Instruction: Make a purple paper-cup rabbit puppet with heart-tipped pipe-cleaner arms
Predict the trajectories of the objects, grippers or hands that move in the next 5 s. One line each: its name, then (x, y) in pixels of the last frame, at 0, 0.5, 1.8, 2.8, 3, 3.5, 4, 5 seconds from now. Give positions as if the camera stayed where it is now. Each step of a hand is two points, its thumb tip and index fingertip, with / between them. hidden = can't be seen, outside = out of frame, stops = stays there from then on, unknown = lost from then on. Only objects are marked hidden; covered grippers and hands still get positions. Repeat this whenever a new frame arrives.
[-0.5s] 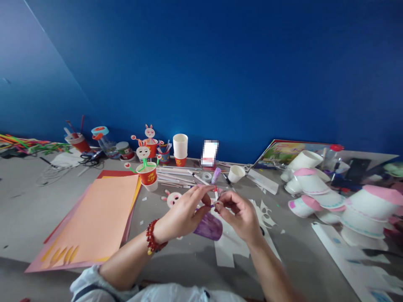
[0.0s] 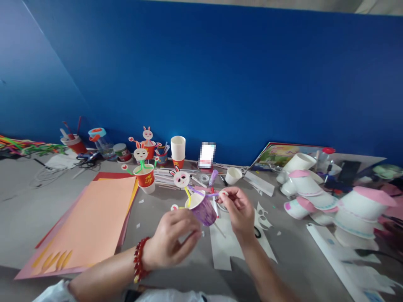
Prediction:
purple paper-cup rabbit puppet: (203, 209) (185, 212) (185, 215) (191, 214) (191, 211) (193, 213) (191, 215) (187, 219)
left hand: (198, 235)/(203, 237) (186, 211)/(189, 194) (190, 224)/(194, 204) (176, 203)/(179, 199) (177, 199)/(180, 196) (185, 199)/(188, 198) (186, 199)/(187, 198) (181, 204)/(184, 199)
right hand: (221, 192)/(222, 194) (210, 197)/(210, 193) (200, 206)/(199, 209) (208, 205)/(205, 204) (209, 206)/(206, 205) (209, 206)/(204, 204) (203, 206)/(201, 207) (200, 208)/(201, 211)

